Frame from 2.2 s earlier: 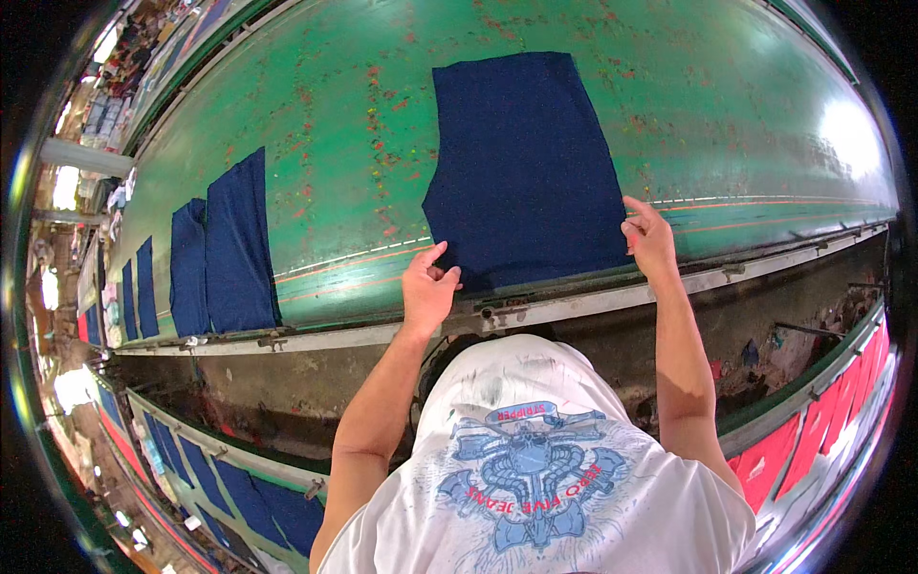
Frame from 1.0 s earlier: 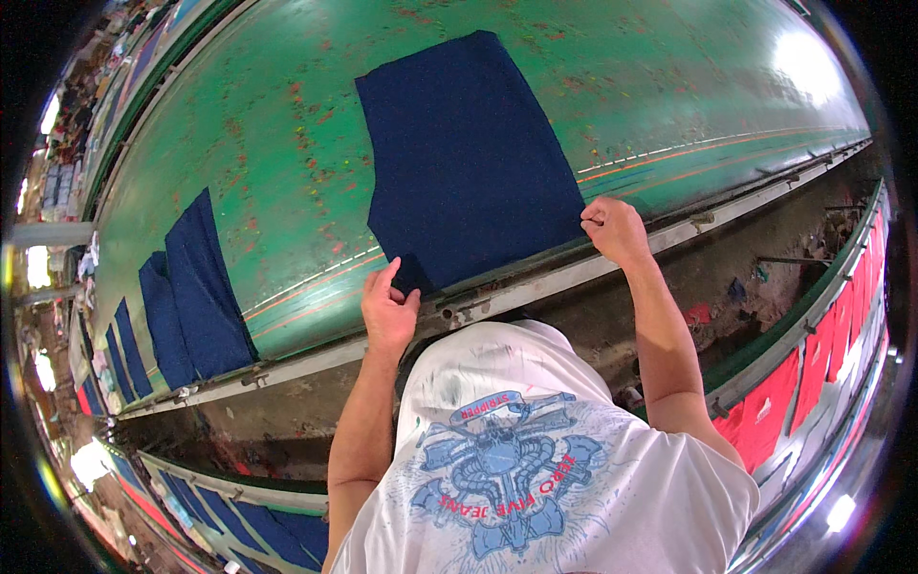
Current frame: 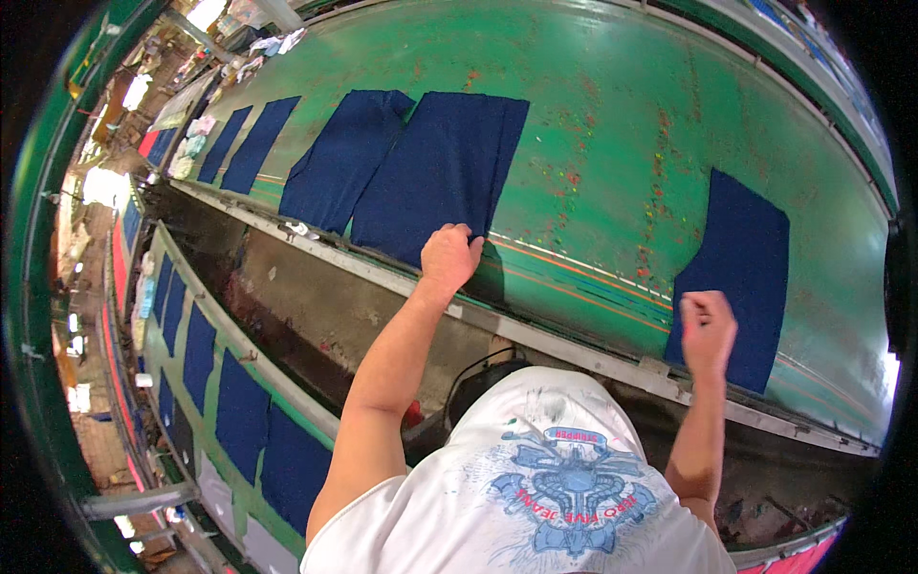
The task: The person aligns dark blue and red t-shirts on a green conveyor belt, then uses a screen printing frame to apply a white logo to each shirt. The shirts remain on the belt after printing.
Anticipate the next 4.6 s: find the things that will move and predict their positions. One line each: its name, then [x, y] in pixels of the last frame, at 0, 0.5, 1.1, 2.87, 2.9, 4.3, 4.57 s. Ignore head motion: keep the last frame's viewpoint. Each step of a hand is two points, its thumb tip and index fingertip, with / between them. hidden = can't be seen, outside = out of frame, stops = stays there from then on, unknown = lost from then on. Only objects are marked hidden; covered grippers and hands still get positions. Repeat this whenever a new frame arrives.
navy blue fabric panel: [435, 175] [433, 177] [444, 213] [586, 216] stops
navy blue fabric panel: [511, 136] [511, 136] [511, 136] [441, 171] [440, 171] [624, 129] [608, 191]
left hand: [479, 241]/[467, 235] [479, 217]/[479, 221] [372, 210]/[367, 191] [456, 254]/[454, 250] [453, 252]/[451, 247] [439, 90]/[448, 67] [482, 203]/[489, 187]
right hand: [686, 301]/[688, 297] [482, 239]/[488, 221] [537, 226]/[566, 184] [537, 280]/[532, 276] [510, 269]/[505, 268] [779, 188]/[770, 187] [685, 267]/[690, 259]

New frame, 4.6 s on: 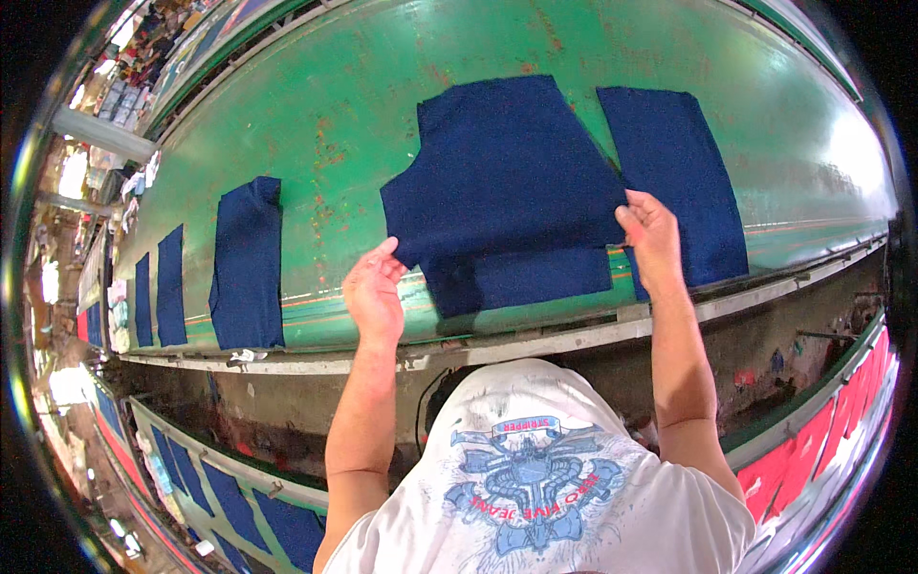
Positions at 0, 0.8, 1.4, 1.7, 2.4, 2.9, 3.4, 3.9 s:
navy blue fabric panel: [502, 175] [505, 208] [507, 202] [491, 210] [392, 243] stops
navy blue fabric panel: [248, 265] [248, 265] [248, 265] [248, 265] [246, 268] [233, 280] [283, 314] [245, 205]
left hand: [385, 257]/[384, 236] [433, 304]/[414, 282] [445, 284]/[435, 278] [443, 281]/[442, 283] [291, 329]/[291, 327] [288, 331]/[288, 328] [268, 355]/[265, 338] [181, 285]/[168, 259]
right hand: [616, 207]/[617, 196] [601, 278]/[605, 259] [593, 261]/[594, 258] [605, 263]/[617, 268] [497, 255]/[493, 243] [295, 320]/[298, 325] [345, 286]/[355, 237] [322, 131]/[330, 119]

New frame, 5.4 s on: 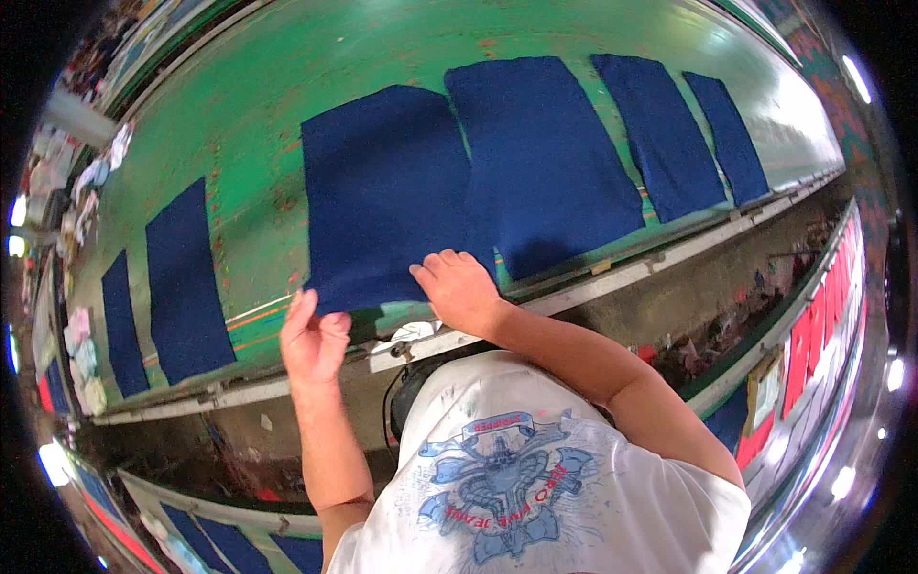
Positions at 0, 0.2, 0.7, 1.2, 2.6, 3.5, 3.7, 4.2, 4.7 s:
navy blue fabric panel: [390, 198] [365, 208] [557, 115] [558, 14] [546, 163] [537, 154] [549, 169] [383, 188] [323, 159]
left hand: [305, 295]/[304, 283] [248, 323]/[246, 279] [93, 246]/[75, 179] outside [479, 272]/[459, 275] [510, 215]/[501, 217] [494, 203]/[486, 188] [206, 136]/[208, 133] [218, 204]/[222, 189]
right hand: [428, 299]/[423, 275] [453, 284]/[433, 269] [768, 96]/[767, 72] [735, 2]/outside [625, 222]/[625, 201] [622, 172]/[626, 175] [668, 138]/[660, 120] [515, 19]/[505, 31] [443, 141]/[436, 149]

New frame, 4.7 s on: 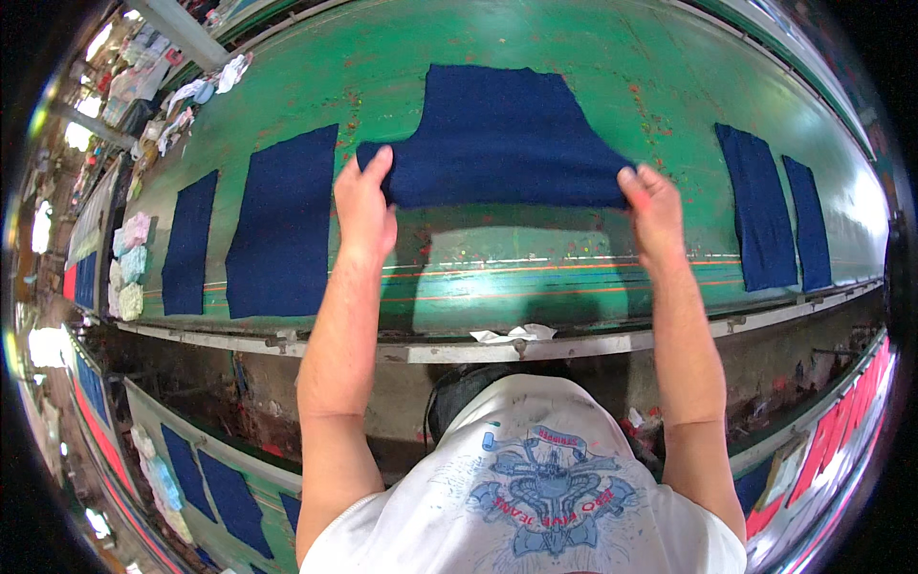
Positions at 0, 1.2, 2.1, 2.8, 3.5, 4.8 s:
navy blue fabric panel: [757, 208] [757, 208] [757, 208] [757, 208] [787, 223] [746, 174]
navy blue fabric panel: [499, 146] [501, 208] [504, 196] stops
left hand: [385, 150]/[388, 138] [422, 298]/[410, 269] [559, 273]/[559, 227] [671, 266]/[662, 247] [738, 239]/[733, 247] [702, 144]/[695, 136]
right hand: [619, 170]/[609, 174] [588, 294]/[584, 276] [578, 298]/[578, 286] [767, 286]/[769, 283] [786, 254]/[784, 262] [796, 201]/[796, 195]

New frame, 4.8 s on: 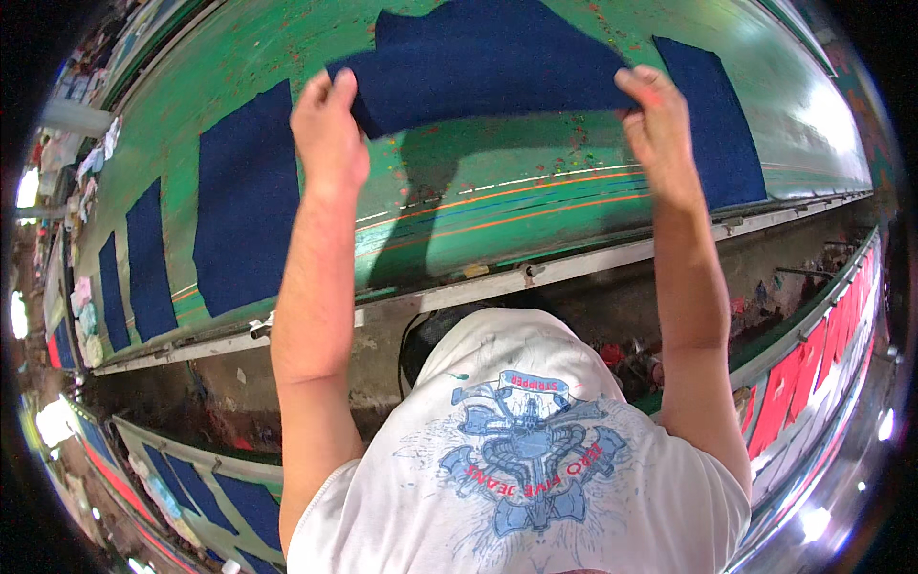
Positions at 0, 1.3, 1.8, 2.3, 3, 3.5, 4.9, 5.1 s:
navy blue fabric panel: [717, 126] [717, 126] [717, 126] [717, 126] [718, 129] [726, 58] [686, 126] [684, 125]
navy blue fabric panel: [485, 65] [477, 135] [482, 120] stops
left hand: [345, 72]/[346, 65] [409, 245]/[384, 207] [558, 171]/[541, 126] [605, 158]/[588, 130] [692, 181]/[682, 182] [698, 30]/[686, 29] [649, 194]/[640, 164] [649, 195]/[639, 163]
right hand: [618, 73]/[625, 66] [581, 216]/[575, 199] [585, 217]/[580, 195] [730, 182]/[732, 175] [748, 170]/[749, 176] [778, 66]/[774, 74] [732, 184]/[726, 167] [731, 184]/[727, 165]

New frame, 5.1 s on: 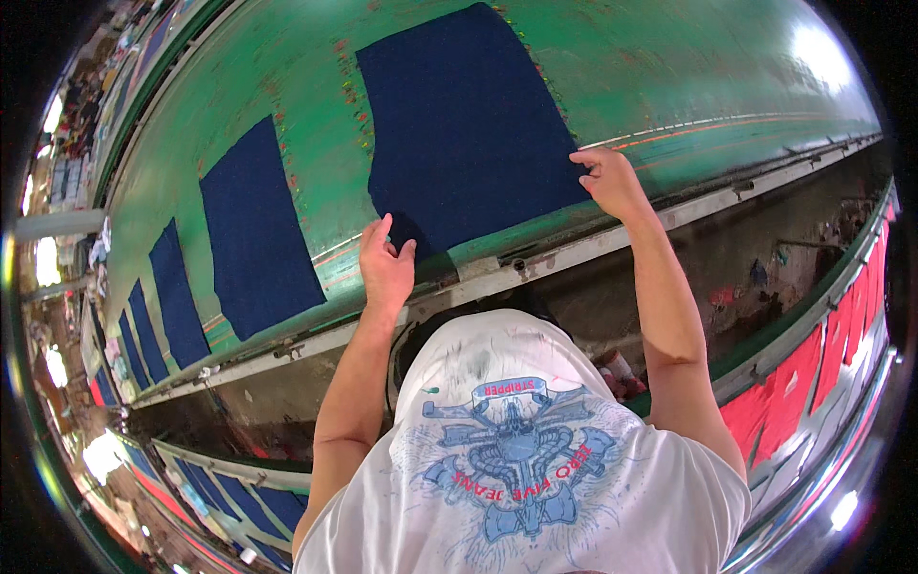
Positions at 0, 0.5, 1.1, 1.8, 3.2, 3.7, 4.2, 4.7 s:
navy blue fabric panel: [466, 129] [478, 115] [478, 115] [478, 115] hidden hidden hidden hidden
wooden screen printing frame: hidden hidden [601, 471] [601, 471] [598, 477] [619, 509] [629, 502] [637, 474]
left hand: [411, 244]/[388, 213] [493, 207]/[493, 160] [492, 188]/[493, 148] [640, 220]/[661, 206] [620, 441]/[626, 455] [643, 465]/[652, 479] [651, 459]/[662, 469] [669, 433]/[677, 440]
right hand: [584, 178]/[573, 152] [601, 221]/[610, 198] [623, 361]/[636, 353] [633, 508]/[642, 511] [608, 515]/[598, 509] [598, 492]/[612, 510] [616, 489]/[623, 502] [584, 466]/[579, 480]

